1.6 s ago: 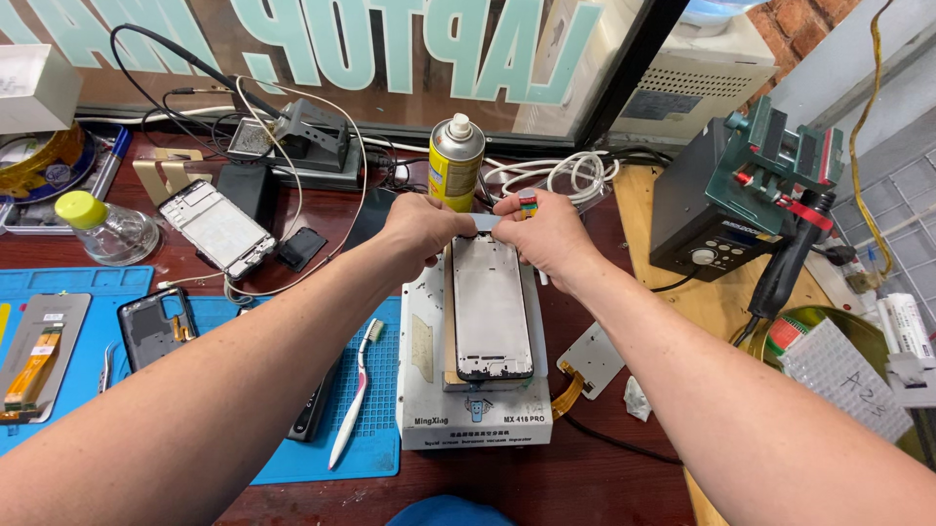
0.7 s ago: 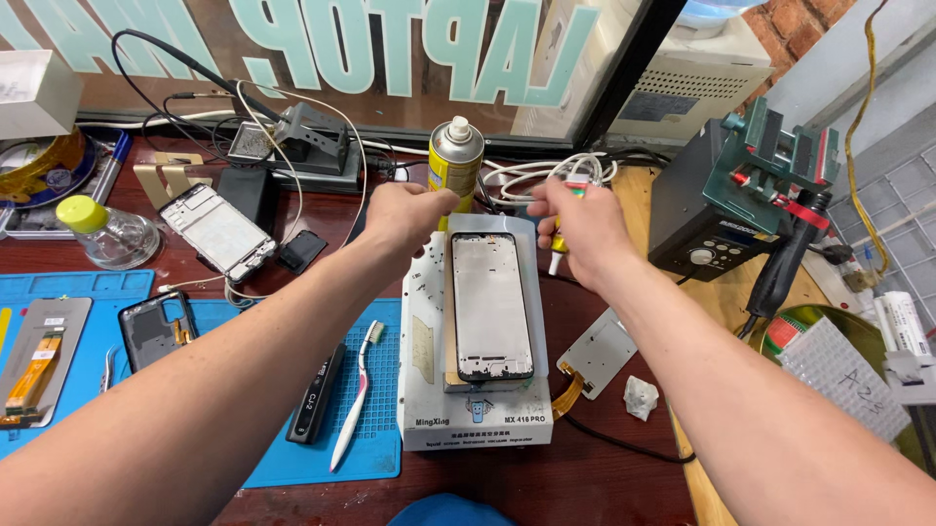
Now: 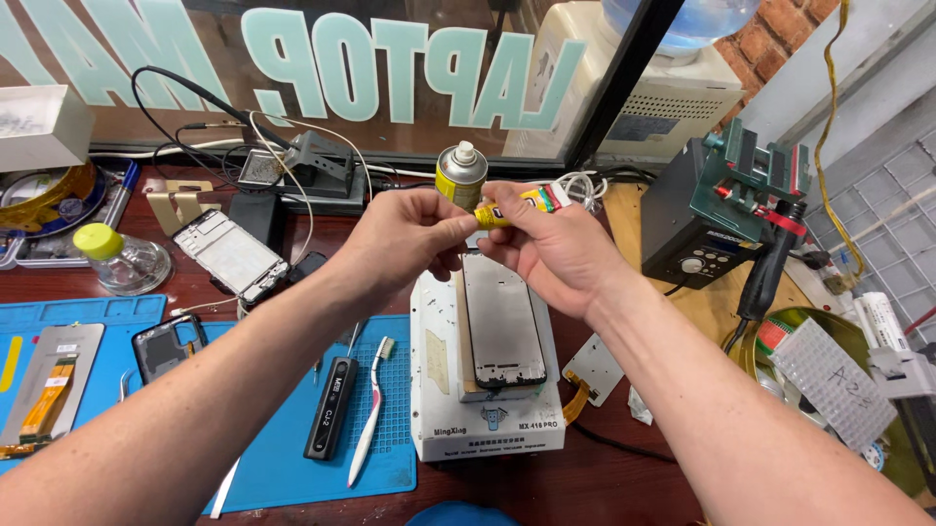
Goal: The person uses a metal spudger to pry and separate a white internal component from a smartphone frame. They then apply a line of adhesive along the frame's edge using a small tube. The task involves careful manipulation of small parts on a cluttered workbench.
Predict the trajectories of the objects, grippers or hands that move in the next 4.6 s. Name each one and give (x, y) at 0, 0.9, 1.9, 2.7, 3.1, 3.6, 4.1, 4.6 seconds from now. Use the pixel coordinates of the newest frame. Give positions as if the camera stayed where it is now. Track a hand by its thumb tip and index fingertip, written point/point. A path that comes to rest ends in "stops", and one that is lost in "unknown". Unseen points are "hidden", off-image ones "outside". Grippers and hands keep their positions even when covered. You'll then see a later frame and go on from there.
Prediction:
yellow adhesive tube: (521, 205) (573, 238) (579, 256) (567, 264) (561, 269) (564, 230) (552, 236) (549, 237)
left hand: (473, 218)/(468, 234) (433, 333)/(428, 342) (448, 298)/(450, 302) (480, 302)/(471, 299) (476, 301)/(461, 291) (481, 295)/(463, 291) stops
right hand: (506, 189)/(487, 191) (566, 226)/(566, 232) (560, 252)/(558, 258) (550, 261)/(548, 264) (542, 266)/(538, 267) (545, 229)/(547, 227) (533, 235)/(537, 233) (530, 236)/(533, 234)

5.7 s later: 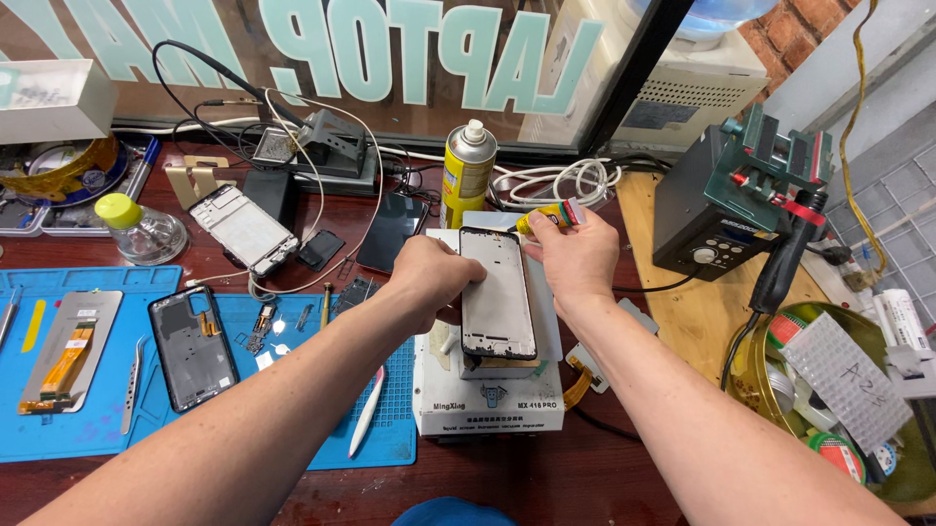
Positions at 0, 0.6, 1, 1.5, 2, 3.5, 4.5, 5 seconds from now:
yellow adhesive tube: (550, 218) (554, 220) (557, 221) (554, 226) (555, 230) (558, 247) (592, 228) (551, 269)
right hand: (533, 216)/(539, 215) (541, 216)/(546, 217) (543, 218)/(547, 218) (542, 223)/(544, 225) (542, 226)/(544, 229) (548, 241)/(549, 248) (578, 226)/(584, 225) (550, 265)/(551, 267)

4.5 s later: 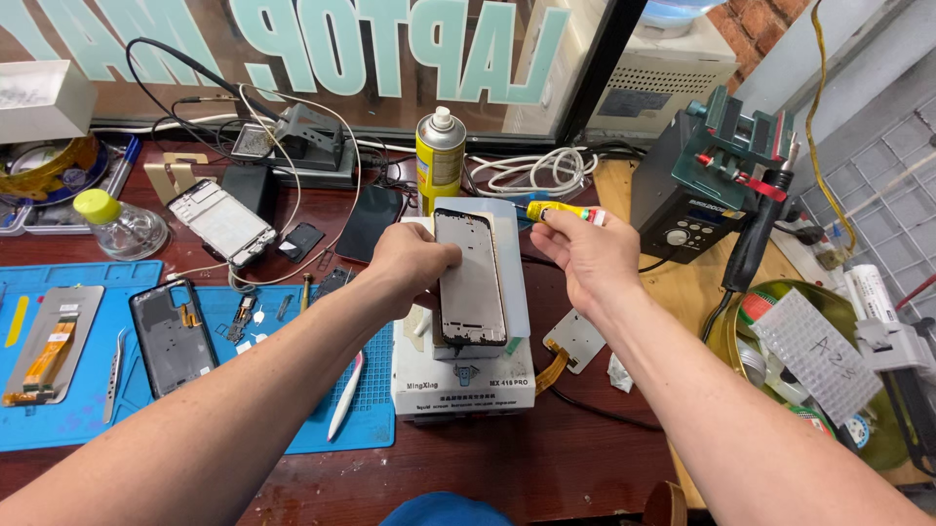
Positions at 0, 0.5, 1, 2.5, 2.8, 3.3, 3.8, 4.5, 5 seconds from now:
yellow adhesive tube: (565, 213) (527, 255) (510, 264) (506, 274) (507, 275) (508, 280) (510, 287) (512, 300) (514, 310)
right hand: (551, 212)/(558, 211) (526, 251)/(527, 253) (510, 257)/(513, 268) (512, 269)/(511, 276) (513, 270)/(511, 275) (514, 279)/(512, 284) (516, 285)/(515, 292) (521, 298)/(518, 304) (521, 307)/(518, 312)

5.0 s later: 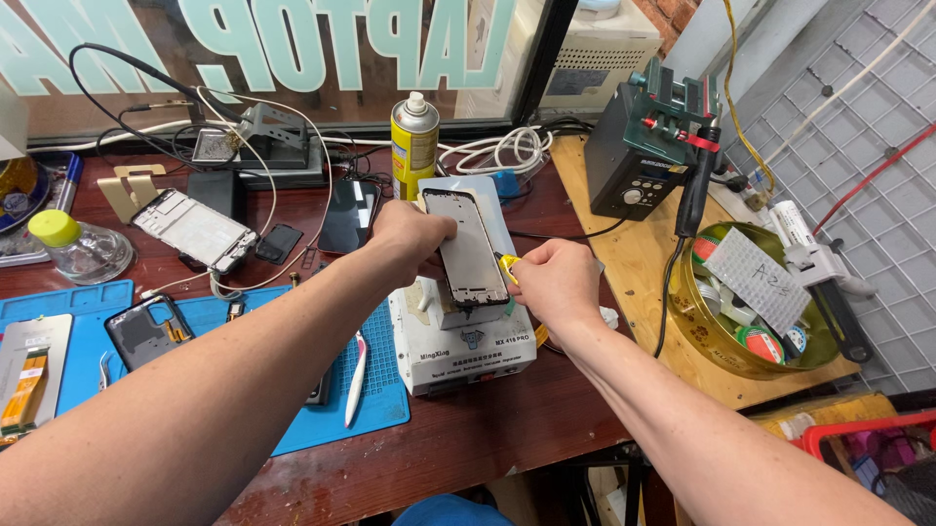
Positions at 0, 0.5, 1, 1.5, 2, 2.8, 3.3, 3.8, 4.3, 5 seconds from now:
black smartphone frame with silver inner plate: (467, 247) (464, 247) (462, 248) (449, 228) (434, 207) stops
yellow adhesive tube: (513, 269) (512, 272) (514, 279) (530, 258) (493, 230) (487, 233) (485, 232) (489, 239) (492, 247) (502, 259)
left hand: (451, 232)/(437, 235) (450, 232)/(440, 233) (446, 234)/(436, 233) (435, 212)/(427, 212) (418, 189)/(410, 192) stops
right hand: (520, 265)/(518, 270) (518, 267)/(516, 272) (520, 275)/(518, 281) (528, 249)/(536, 255) (498, 225)/(499, 233) (489, 227)/(492, 233) (492, 227)/(491, 233) (494, 237)/(495, 241) (501, 241)/(501, 246) (508, 249)/(513, 256)

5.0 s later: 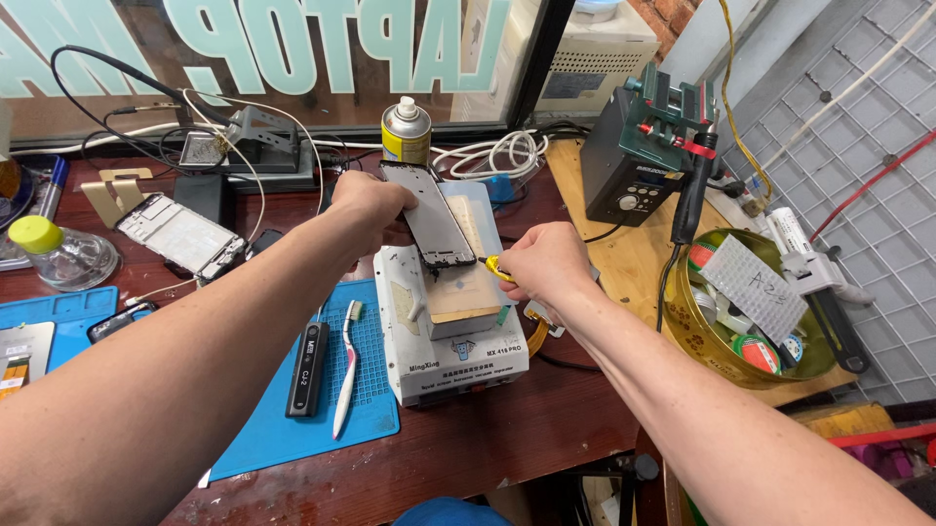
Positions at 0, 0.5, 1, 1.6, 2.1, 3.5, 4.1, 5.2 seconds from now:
black smartphone frame with silver inner plate: (429, 215) (419, 211) (385, 210) stops
yellow adhesive tube: (499, 269) (519, 233) (477, 211) (467, 212) (467, 211) (472, 218) (471, 221) (469, 226)
left hand: (412, 198)/(404, 205) (405, 197)/(400, 204) (384, 216)/(376, 224) (384, 223)/(369, 227) (388, 224)/(375, 227) stops
right hand: (505, 259)/(510, 266) (519, 224)/(520, 226) (482, 208)/(485, 211) (472, 205)/(473, 211) (472, 207)/(473, 210) (475, 212)/(478, 215) (475, 214)/(477, 220) (475, 220)/(477, 224)

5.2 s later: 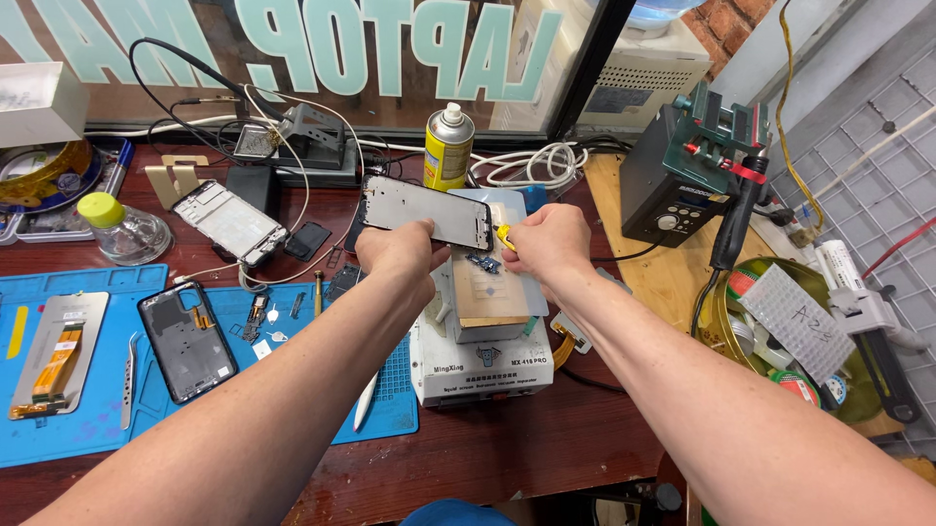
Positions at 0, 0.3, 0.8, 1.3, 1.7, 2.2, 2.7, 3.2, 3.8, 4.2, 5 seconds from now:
black smartphone frame with silver inner plate: (426, 212) (425, 212) (425, 212) (424, 213) (423, 211) (457, 204) (469, 264) stops
yellow adhesive tube: (507, 235) (507, 243) (508, 252) (508, 258) (544, 234) (573, 238) (567, 221) (546, 197) (510, 210) stops
left hand: (429, 225)/(415, 223) (428, 223)/(415, 224) (426, 225)/(407, 227) (427, 225)/(414, 226) (421, 220)/(414, 221) (436, 198)/(433, 201) (467, 238)/(465, 242) stops
right hand: (513, 230)/(515, 235) (514, 237)/(516, 243) (516, 245)/(514, 250) (518, 251)/(516, 257) (547, 225)/(549, 233) (576, 232)/(579, 236) (572, 212)/(572, 215) (545, 197)/(545, 196) (514, 206)/(516, 207) stops

